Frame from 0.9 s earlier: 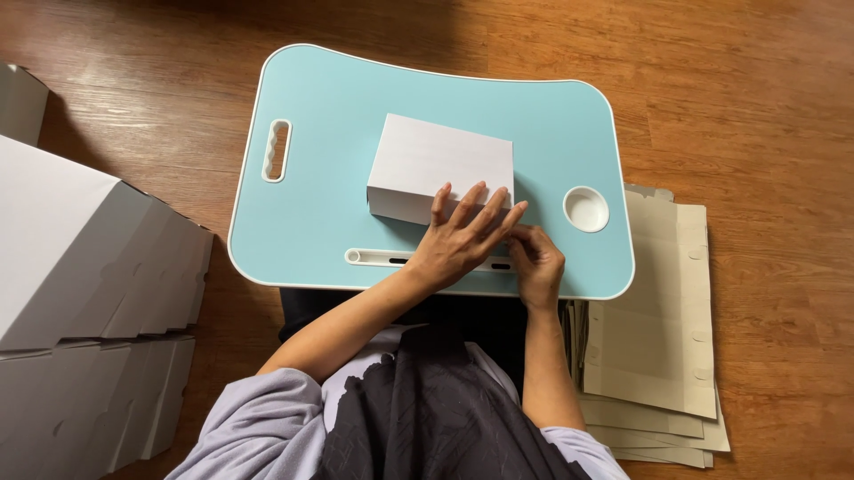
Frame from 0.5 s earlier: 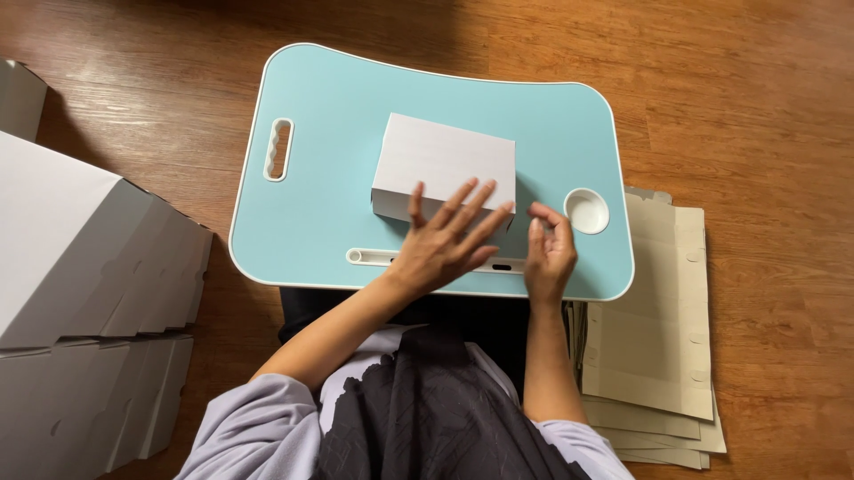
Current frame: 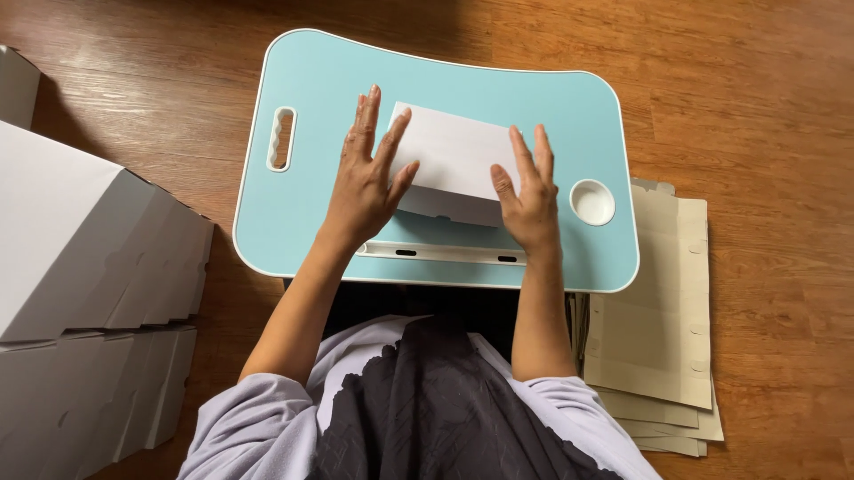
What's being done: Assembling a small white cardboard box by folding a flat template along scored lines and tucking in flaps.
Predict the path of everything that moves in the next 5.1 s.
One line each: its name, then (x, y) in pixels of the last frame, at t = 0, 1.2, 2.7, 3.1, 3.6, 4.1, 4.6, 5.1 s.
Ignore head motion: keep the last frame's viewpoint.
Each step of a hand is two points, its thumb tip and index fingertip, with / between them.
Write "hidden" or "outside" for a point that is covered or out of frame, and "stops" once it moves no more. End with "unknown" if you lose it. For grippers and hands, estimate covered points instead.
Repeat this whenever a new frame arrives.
small white cardboard box: (451, 163) (452, 160) (434, 162) (275, 112) (59, 179) outside outside outside
left hand: (418, 162)/(409, 114) (420, 185)/(416, 148) (400, 195)/(353, 136) (235, 187)/(163, 155) (58, 252)/outside (85, 243)/(75, 209) (86, 247)/(59, 210) (276, 217)/(249, 181)
right hand: (497, 168)/(513, 131) (485, 182)/(496, 151) (471, 178)/(479, 145) (350, 147)/(352, 66) (146, 127)/(117, 86) (62, 160)/(17, 115) (71, 167)/(36, 124) (233, 159)/(216, 121)

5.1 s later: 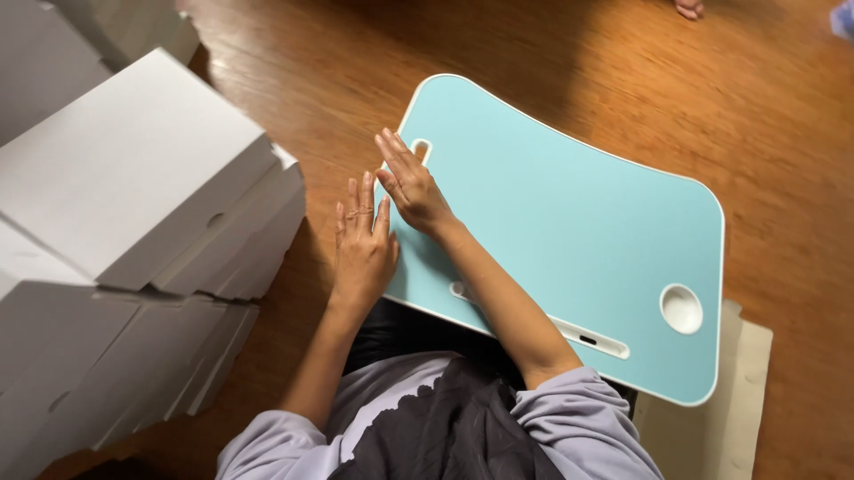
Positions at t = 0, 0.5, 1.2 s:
left hand: (392, 234)/(385, 196) (508, 209)/(506, 173) (696, 351)/(714, 312)
right hand: (376, 172)/(374, 136) (603, 217)/(616, 196) (631, 388)/(653, 376)

